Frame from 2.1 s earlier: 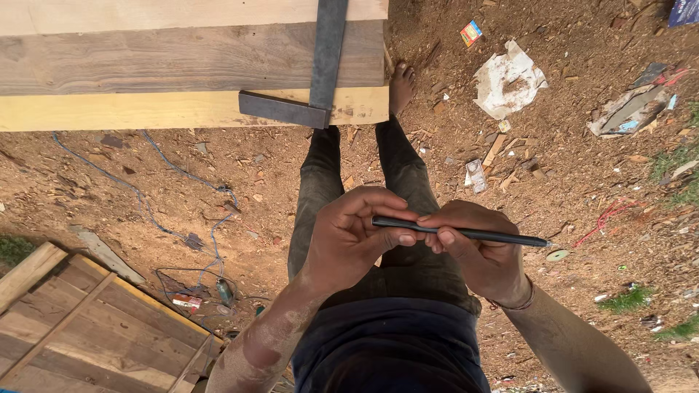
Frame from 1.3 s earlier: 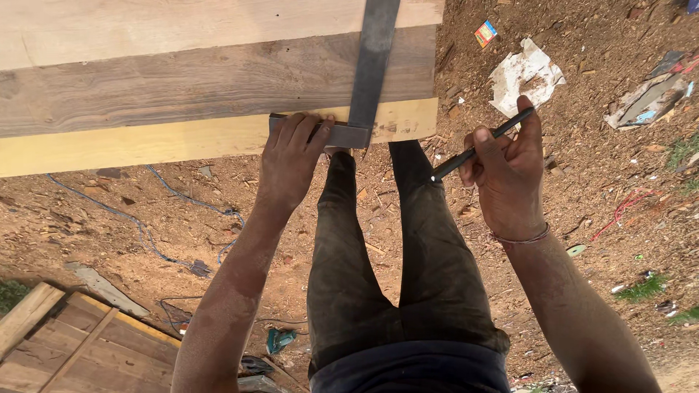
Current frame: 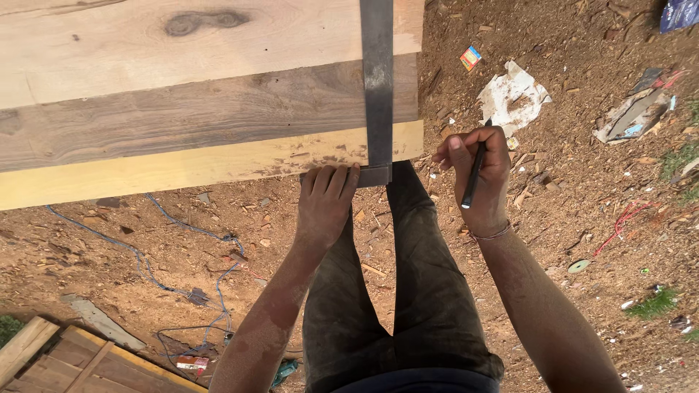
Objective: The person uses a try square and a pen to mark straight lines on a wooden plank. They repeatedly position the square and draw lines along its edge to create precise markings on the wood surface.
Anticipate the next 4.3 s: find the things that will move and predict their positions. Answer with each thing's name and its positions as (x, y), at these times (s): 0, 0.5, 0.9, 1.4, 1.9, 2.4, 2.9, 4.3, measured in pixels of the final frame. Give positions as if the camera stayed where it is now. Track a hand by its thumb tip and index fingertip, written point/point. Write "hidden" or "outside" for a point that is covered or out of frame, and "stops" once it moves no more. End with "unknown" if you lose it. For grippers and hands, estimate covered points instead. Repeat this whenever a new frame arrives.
metal try square: (379, 126) (377, 114) (350, 16) (345, 23) (343, 6) (157, 212) (43, 318) outside
black pen: (476, 167) (504, 130) outside outside (444, 210) (304, 278) (260, 341) outside
left hand: (346, 189)/(355, 165) (344, 200)/(349, 173) (306, 122)/(319, 91) (306, 124)/(316, 88) (319, 129)/(317, 92) (159, 283)/(161, 248) (70, 334)/(82, 324) outside
right hand: (456, 138)/(464, 145) (477, 107)/(488, 103) outside outside (431, 198)/(450, 187) (298, 265)/(312, 253) (238, 321)/(248, 315) outside

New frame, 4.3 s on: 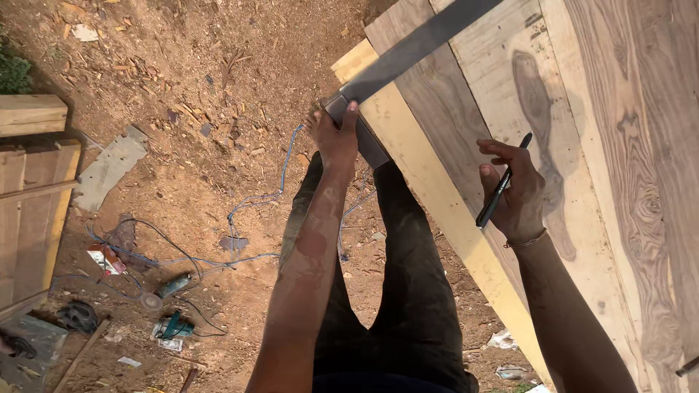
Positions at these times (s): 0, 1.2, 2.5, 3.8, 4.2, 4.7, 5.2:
metal try square: (388, 67) (384, 66) (395, 65) (381, 58) (384, 57) (384, 57) outside
black pen: (503, 181) (483, 90) (472, 83) (424, 28) (436, 48) (505, 34) (498, 23)
left hand: (356, 105)/(350, 106) (360, 95)/(353, 89) (360, 99)/(358, 100) (355, 89)/(354, 89) (353, 88)/(351, 92) (349, 86)/(349, 89) outside
right hand: (485, 164)/(491, 146) (474, 87)/(488, 54) (464, 75)/(486, 43) (400, 18)/(405, 15) (427, 39)/(426, 24) (488, 29)/outside (479, 15)/outside

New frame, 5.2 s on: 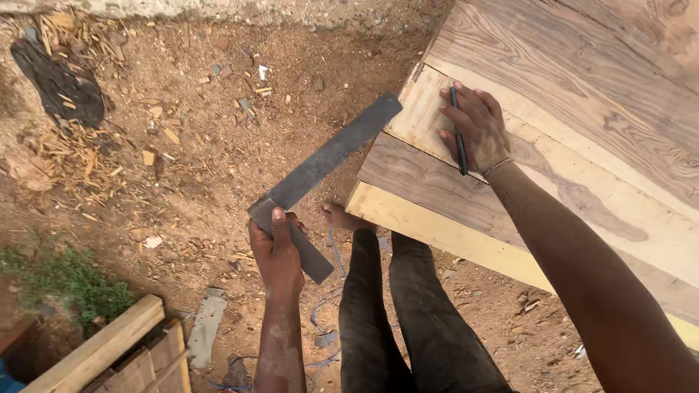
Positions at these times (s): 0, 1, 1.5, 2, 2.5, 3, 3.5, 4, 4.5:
metal try square: (306, 175) hidden hidden outside outside outside outside outside outside
black pen: (458, 129) (448, 118) (484, 34) outside outside outside outside outside outside
left hand: (278, 208)/(282, 207) outside outside unknown
right hand: (439, 129)/(444, 109) (446, 108)/(447, 78) (431, 81)/(444, 106) outside outside outside outside outside outside

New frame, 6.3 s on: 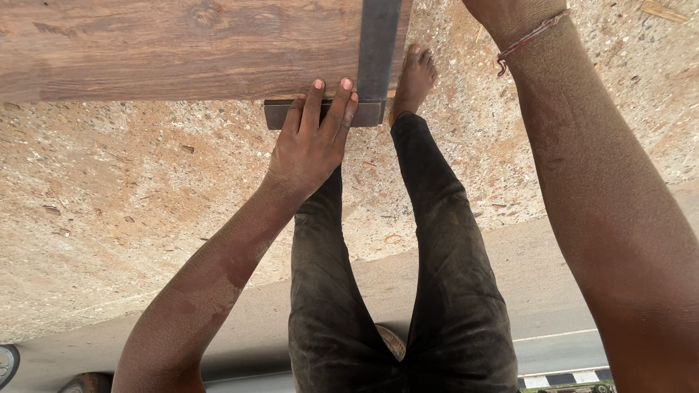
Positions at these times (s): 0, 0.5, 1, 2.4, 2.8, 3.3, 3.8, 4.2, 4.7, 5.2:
metal try square: (376, 55) (375, 53) (376, 57) (372, 63) (371, 62) (353, 74) (175, 99) outside outside outside
black pen: hidden (500, 11) hidden (433, 76) (407, 174) (426, 224) (532, 178) outside outside outside
left hand: (340, 125)/(351, 97) (337, 126)/(351, 97) (339, 125)/(351, 97) (336, 125)/(349, 95) (336, 125)/(349, 94) (302, 161)/(318, 133) (67, 262)/(31, 212) outside outside outside

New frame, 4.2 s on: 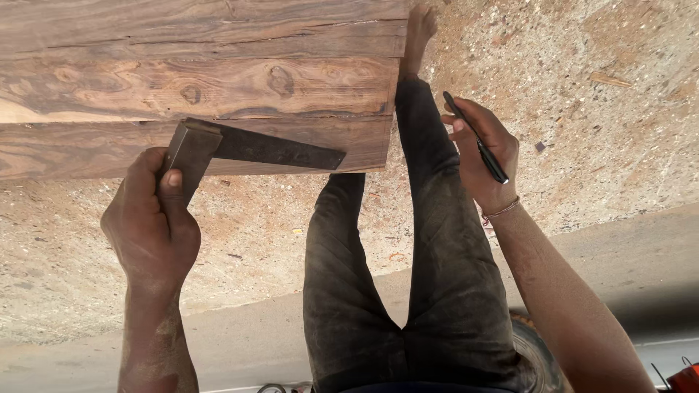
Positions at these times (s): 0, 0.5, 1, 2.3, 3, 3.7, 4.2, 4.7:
metal try square: (253, 146) (340, 74) (329, 62) (368, 144) stops
black pen: (476, 139) (501, 61) (483, 62) (439, 156) (443, 155) (427, 132) (427, 120) (418, 120)
left hand: (172, 165)/(173, 159) (308, 82)/(289, 33) (280, 90)/(269, 45) (347, 196)/(360, 183) (351, 196)/(361, 181) stops
right hand: (457, 120)/(455, 102) (483, 50)/(478, 35) (463, 50)/(460, 36) (426, 142)/(425, 132) (430, 142)/(429, 130) (415, 121)/(416, 99) (409, 100)/(413, 104) (403, 102)/(407, 100)

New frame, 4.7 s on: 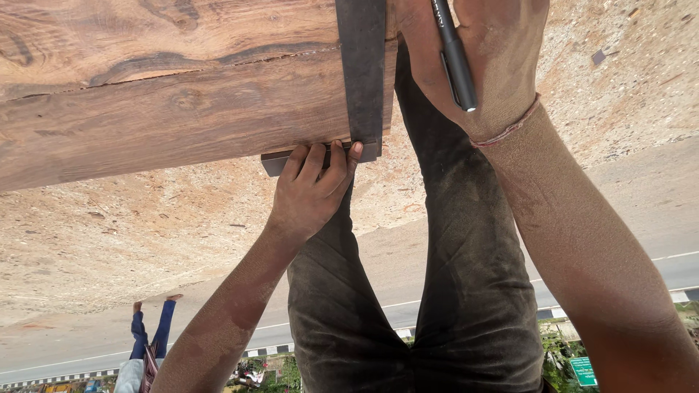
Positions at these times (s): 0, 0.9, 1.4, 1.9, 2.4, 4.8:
black pen: (450, 38) (426, 119) (431, 197) (463, 27) (437, 79) outside
right hand: (418, 3)/outside (399, 101)/(401, 68) (407, 178)/(400, 157) (426, 9)/(431, 12) (411, 58)/(415, 34) outside

